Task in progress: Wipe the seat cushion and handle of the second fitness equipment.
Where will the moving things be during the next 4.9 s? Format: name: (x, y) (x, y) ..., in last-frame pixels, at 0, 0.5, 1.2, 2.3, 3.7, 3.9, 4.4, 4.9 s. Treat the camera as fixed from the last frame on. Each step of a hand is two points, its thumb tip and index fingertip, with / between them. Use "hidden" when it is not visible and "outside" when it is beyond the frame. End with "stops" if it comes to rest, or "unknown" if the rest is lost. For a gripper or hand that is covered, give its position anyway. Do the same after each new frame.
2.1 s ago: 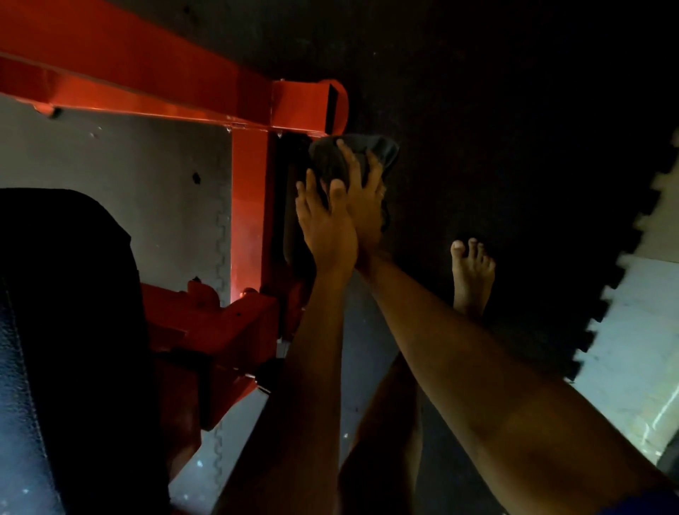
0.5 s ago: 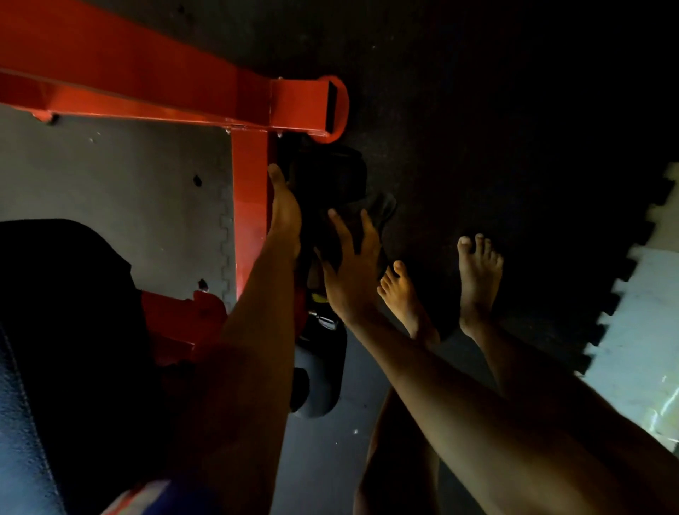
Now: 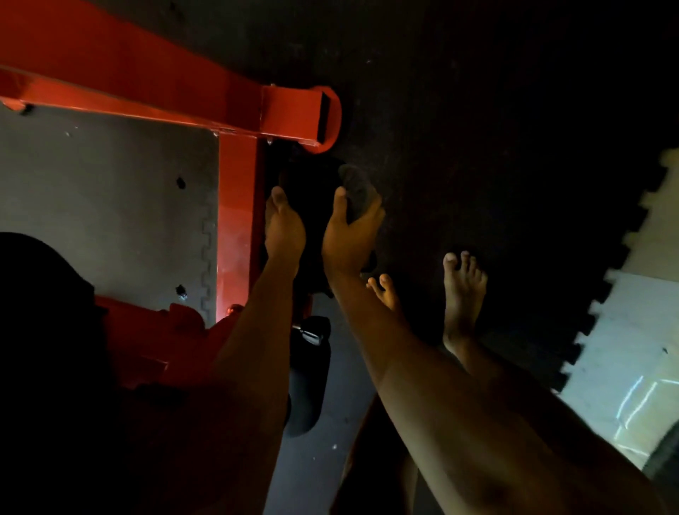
grey and yellow-green cleaning cloth: (356, 207) (344, 197) (346, 202) (358, 265) outside outside outside outside
left hand: (275, 185)/(283, 190) (280, 192)/(282, 194) (269, 215)/(283, 223) (309, 250)/(333, 250) outside outside outside outside
right hand: (332, 194)/(354, 191) (307, 198)/(328, 178) (325, 178)/(345, 174) (347, 266)/(347, 237) outside outside outside outside

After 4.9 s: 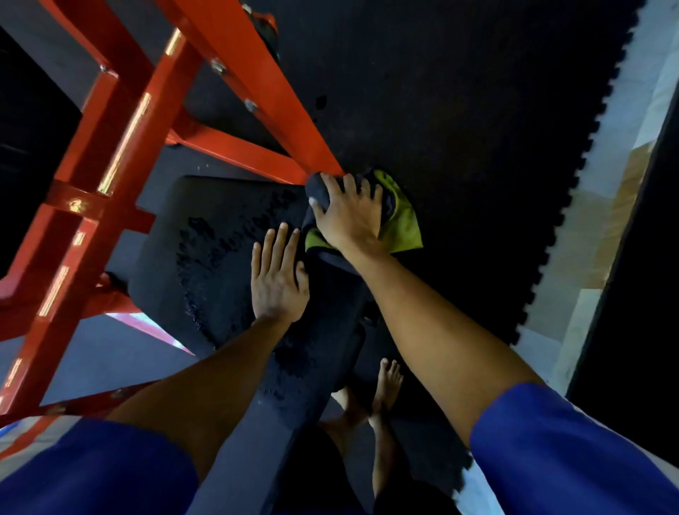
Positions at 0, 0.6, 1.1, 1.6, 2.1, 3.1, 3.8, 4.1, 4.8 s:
grey and yellow-green cleaning cloth: (363, 216) (348, 209) (371, 220) (359, 257) (352, 284) (337, 332) (293, 405) (303, 405) (290, 392)
left hand: (297, 261)/(290, 232) (295, 262)/(288, 236) (296, 261)/(290, 231) (296, 262)/(290, 231) (295, 261)/(291, 231) (278, 295)/(277, 261) (260, 325)/(259, 292) (260, 331)/(258, 298) (236, 320)/(243, 293)
right hand: (316, 203)/(330, 180) (301, 193)/(318, 177) (324, 212)/(337, 189) (335, 253)/(362, 226) (332, 274)/(362, 246) (308, 311)/(334, 285) (258, 405)/(276, 373) (292, 386)/(329, 367) (239, 385)/(249, 353)

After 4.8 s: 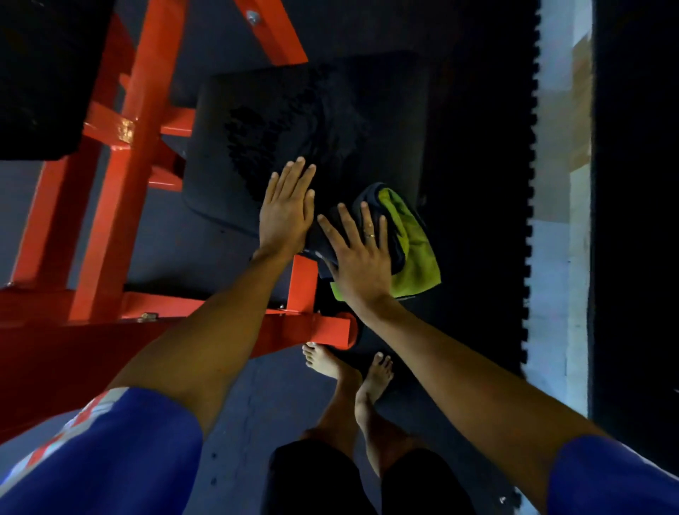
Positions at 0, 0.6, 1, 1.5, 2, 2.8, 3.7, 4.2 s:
grey and yellow-green cleaning cloth: (380, 242) (344, 231) (356, 238) (346, 172) (332, 137) (348, 124) (305, 78) (334, 69)
left hand: (305, 192)/(304, 166) (263, 190)/(260, 164) (261, 193)/(258, 166) (259, 193)/(257, 165) (265, 180)/(251, 151) (263, 136)/(240, 112) (261, 137)/(238, 112) (262, 139)/(232, 112)
right hand: (325, 255)/(329, 216) (307, 263)/(284, 223) (323, 270)/(297, 226) (308, 181)/(308, 147) (300, 156)/(290, 126) (314, 151)/(299, 113) (266, 86)/(260, 66) (306, 77)/(295, 49)

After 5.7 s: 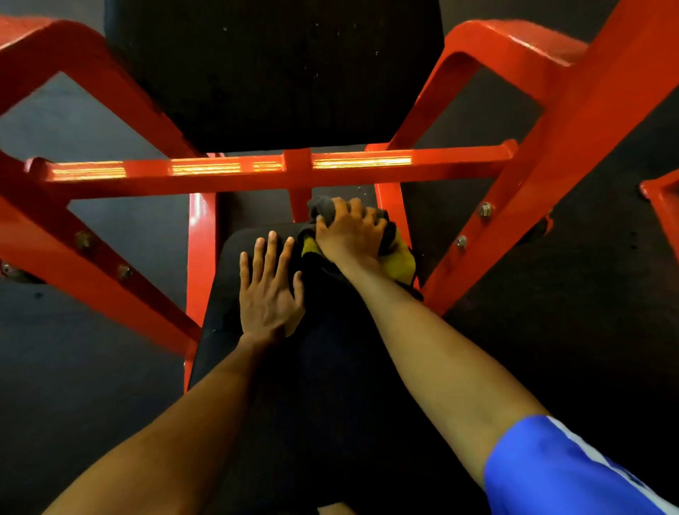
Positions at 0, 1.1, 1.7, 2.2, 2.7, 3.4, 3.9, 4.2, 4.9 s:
grey and yellow-green cleaning cloth: (359, 244) (339, 236) (338, 232) (317, 233) (274, 238) (253, 239) (261, 245) (272, 248) (248, 286)
left hand: (296, 273)/(285, 239) (287, 270)/(272, 240) (259, 296)/(230, 274) (250, 313)/(216, 296) (243, 321)/(207, 306) (244, 323)/(205, 309) (240, 326)/(207, 310) (227, 356)/(194, 346) (212, 418)/(175, 407)
right hand: (320, 222)/(336, 206) (305, 234)/(305, 214) (286, 236)/(285, 212) (287, 241)/(266, 215) (235, 257)/(224, 234) (206, 279)/(212, 258) (218, 275)/(224, 251) (242, 280)/(235, 245) (214, 334)/(211, 304)

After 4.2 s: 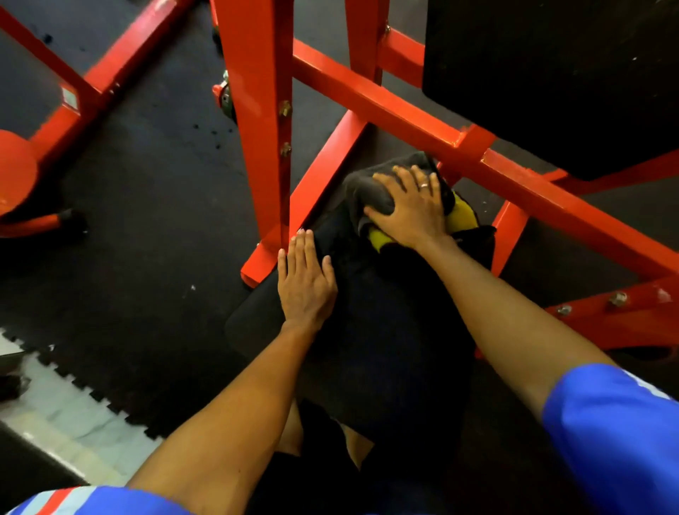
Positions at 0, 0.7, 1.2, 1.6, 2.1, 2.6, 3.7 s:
grey and yellow-green cleaning cloth: (405, 204) (369, 220) (342, 281) (320, 268) (352, 270) (367, 303) (276, 331)
left hand: (323, 260)/(304, 236) (287, 293)/(268, 268) (275, 307)/(255, 282) (271, 310)/(251, 284) (264, 311)/(240, 295) (263, 302)/(248, 293) (167, 315)/(176, 303)
right hand: (367, 213)/(378, 183) (324, 238)/(332, 215) (312, 309)/(301, 274) (288, 302)/(282, 268) (310, 298)/(314, 261) (325, 313)/(343, 275) (231, 335)/(248, 309)

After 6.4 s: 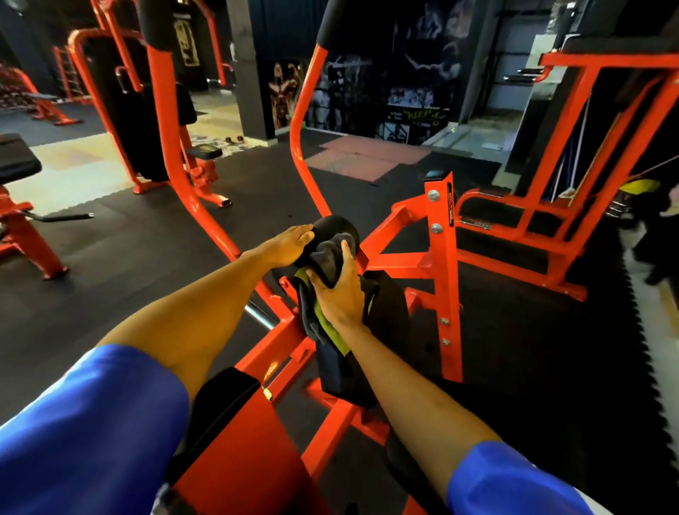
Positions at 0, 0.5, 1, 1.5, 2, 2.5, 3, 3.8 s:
grey and yellow-green cleaning cloth: (331, 287) (341, 256) (336, 260) (327, 268) (341, 245) (347, 238) (335, 247) (347, 240)
right hand: (306, 271)/(342, 243) (339, 247)/(350, 227) (329, 256)/(340, 231) (314, 258)/(326, 234) (321, 233)/(335, 215) (333, 220)/(350, 211) (317, 233)/(336, 219) (335, 221)/(345, 209)

